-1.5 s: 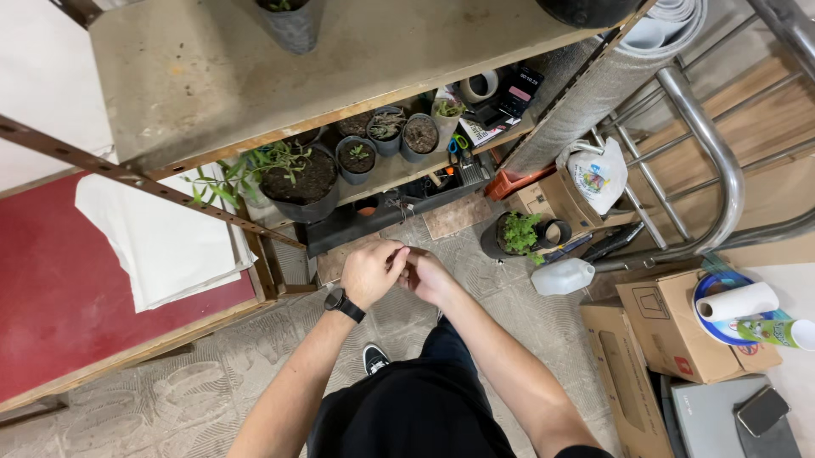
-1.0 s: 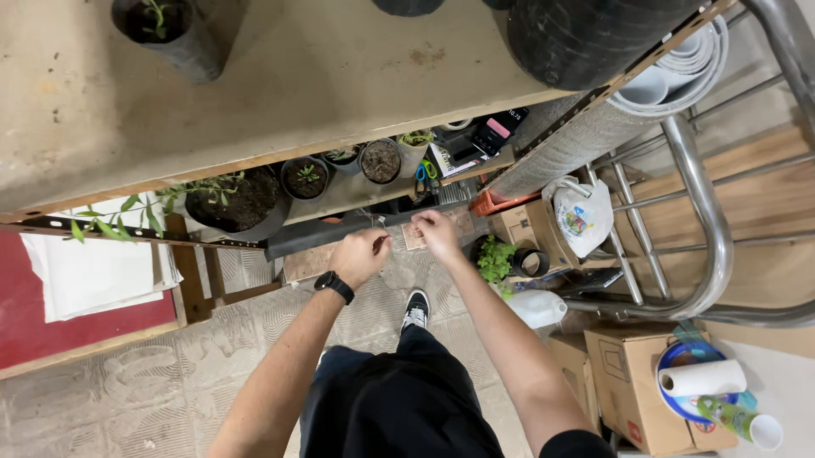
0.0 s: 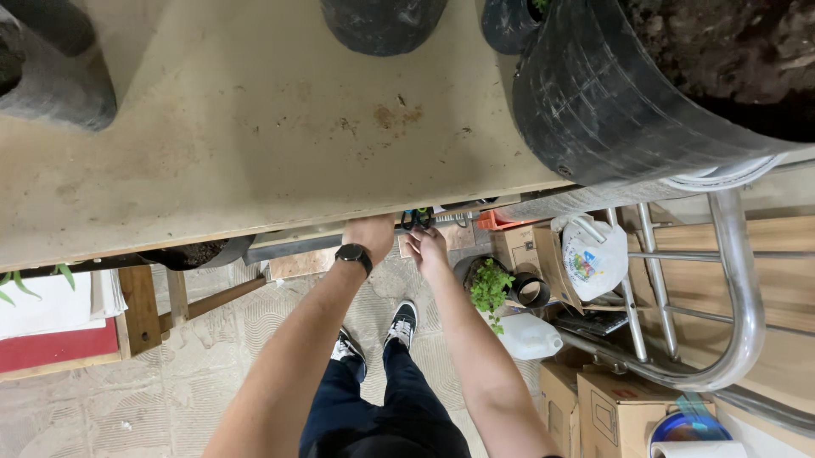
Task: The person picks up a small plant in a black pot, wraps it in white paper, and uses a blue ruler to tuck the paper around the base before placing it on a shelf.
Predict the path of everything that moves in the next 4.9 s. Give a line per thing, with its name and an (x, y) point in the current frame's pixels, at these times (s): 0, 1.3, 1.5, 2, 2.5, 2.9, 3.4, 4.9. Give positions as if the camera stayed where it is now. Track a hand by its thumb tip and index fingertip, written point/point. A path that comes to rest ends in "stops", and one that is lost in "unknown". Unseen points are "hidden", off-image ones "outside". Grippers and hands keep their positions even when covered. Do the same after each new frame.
blue plastic ruler: hidden hidden hidden (436, 248) (485, 284) (454, 279) (198, 395) outside
left hand: (395, 233)/(394, 218) (419, 257)/(408, 226) (427, 256)/(424, 227) (429, 253)/(417, 222) (429, 248)/(423, 233) (426, 323)/(419, 333) outside outside
right hand: (413, 229)/(421, 224) (429, 226)/(427, 228) (428, 223)/(425, 225) (462, 278)/(461, 272) (552, 323)/(546, 316) (498, 283)/(487, 280) (130, 452)/(91, 452) outside

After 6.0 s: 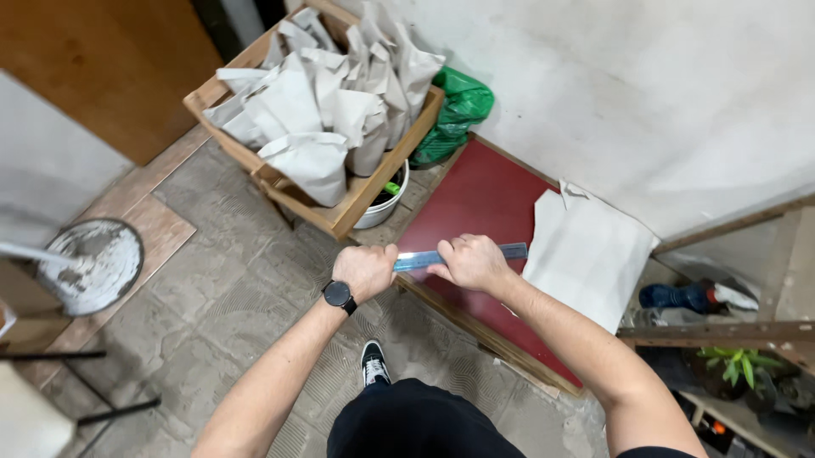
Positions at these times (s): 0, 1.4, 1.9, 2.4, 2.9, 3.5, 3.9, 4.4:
blue plastic ruler: (439, 257) (580, 281) stops
small potted plant wrapped in white paper: (309, 167) (309, 167) (309, 167) (313, 172) (314, 174) (322, 163) (435, 197) (482, 251)
left hand: (392, 264)/(382, 260) (494, 223)/(485, 191) (337, 205)/(334, 200) (318, 196)/(295, 183) (316, 193)/(299, 185) (332, 189)/(312, 175) (432, 220)/(417, 202) (475, 268)/(463, 255)
right hand: (430, 269)/(452, 254) (477, 206)/(467, 198) (366, 208)/(371, 182) (330, 195)/(344, 172) (328, 196)/(338, 186) (346, 188)/(350, 174) (446, 226)/(454, 212) (476, 268)/(485, 268)

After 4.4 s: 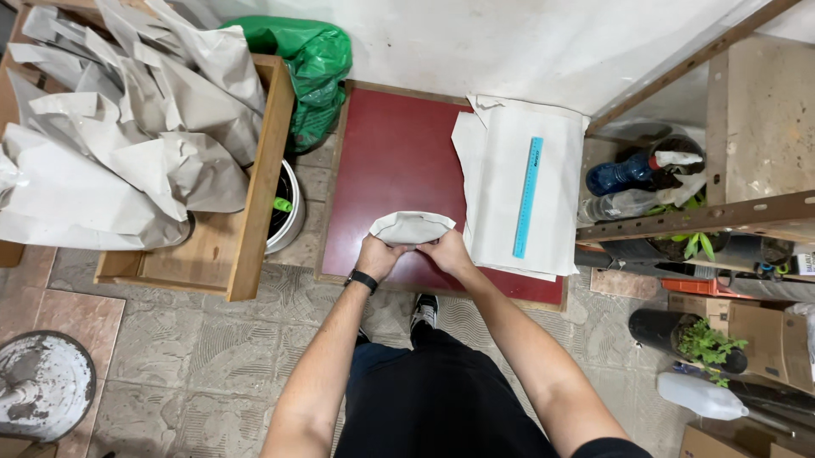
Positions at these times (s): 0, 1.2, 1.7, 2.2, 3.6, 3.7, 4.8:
blue plastic ruler: (527, 197) (525, 177) (466, 242) (448, 245) (463, 241) stops
left hand: (412, 247)/(395, 235) (399, 221)/(399, 216) (409, 215)/(410, 208) (403, 208)/(404, 204) (422, 197)/(420, 200) stops
right hand: (414, 245)/(423, 238) (525, 206)/(521, 196) (471, 254)/(471, 241) (447, 255)/(447, 247) (460, 244)/(459, 231) (460, 245)/(459, 231) (453, 249)/(451, 230)

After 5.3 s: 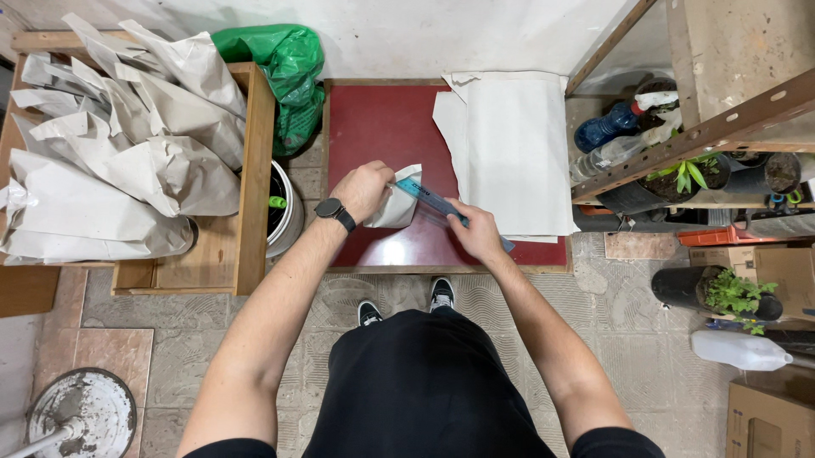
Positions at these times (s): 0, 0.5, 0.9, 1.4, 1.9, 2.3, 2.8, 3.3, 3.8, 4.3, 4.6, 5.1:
right hand: (448, 215)/(446, 197) (447, 217)/(446, 198) (448, 219)/(445, 201) (444, 218)/(443, 199) (440, 221)/(439, 201) (438, 220)/(439, 200) (438, 220)/(438, 199) (435, 222)/(436, 200) (436, 221)/(437, 200) (434, 225)/(433, 203) (436, 224)/(436, 202) (446, 230)/(440, 209)

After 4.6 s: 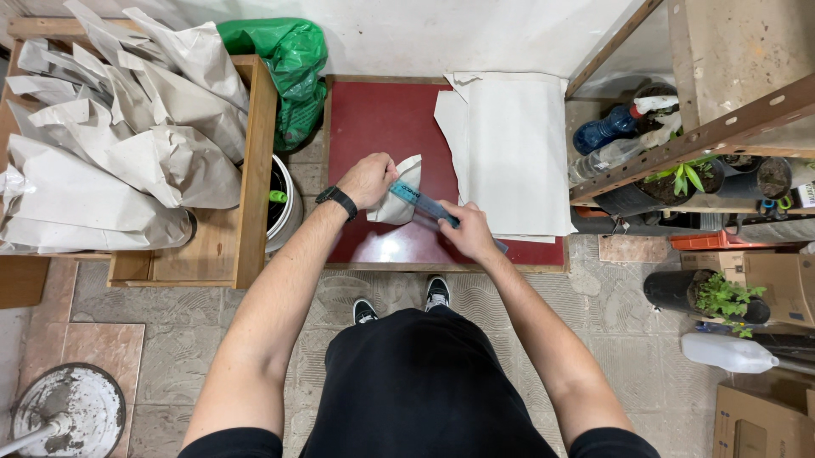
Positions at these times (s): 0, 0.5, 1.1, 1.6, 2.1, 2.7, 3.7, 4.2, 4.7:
blue plastic ruler: (446, 216) (452, 221) (419, 188) (416, 179) (400, 172) (430, 191) (454, 169) (445, 249) (417, 250)
small potted plant wrapped in white paper: (395, 196) (395, 198) (395, 197) (396, 196) (400, 200) (399, 205) (403, 208) (404, 211) (409, 205)
left hand: (395, 174)/(391, 178) (393, 173)/(392, 171) (379, 188)/(381, 180) (379, 192)/(380, 191) (403, 218)/(401, 212) (388, 185)/(391, 183) (390, 197)/(390, 192) (397, 197)/(402, 194) (400, 197)/(400, 197)
right hand: (437, 222)/(437, 200) (447, 227)/(441, 207) (405, 197)/(404, 196) (398, 182)/(402, 181) (398, 188)/(401, 182) (419, 222)/(431, 203) (444, 172)/(447, 160) (431, 255)/(431, 242) (407, 244)/(410, 227)

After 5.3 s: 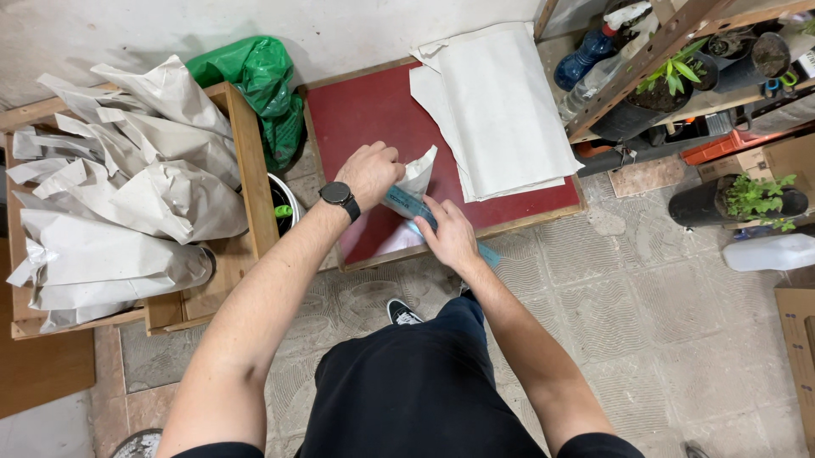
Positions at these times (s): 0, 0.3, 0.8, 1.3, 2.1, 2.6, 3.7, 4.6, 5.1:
blue plastic ruler: (438, 225) (437, 225) (440, 218) (441, 212) (447, 213) (455, 204) (448, 184) (452, 122) (468, 105)
left hand: (392, 182)/(393, 182) (402, 180)/(394, 181) (403, 181)/(396, 180) (399, 179)/(396, 178) (399, 173)/(396, 173) (396, 171)/(394, 169) (393, 170)/(392, 166) (416, 149)/(410, 125) (431, 108)/(430, 104)
right hand: (416, 219)/(424, 197) (414, 218)/(421, 198) (418, 212)/(425, 190) (421, 209)/(426, 192) (433, 211)/(437, 196) (437, 206)/(442, 193) (432, 188)/(439, 180) (424, 126)/(424, 130) (435, 118)/(433, 107)

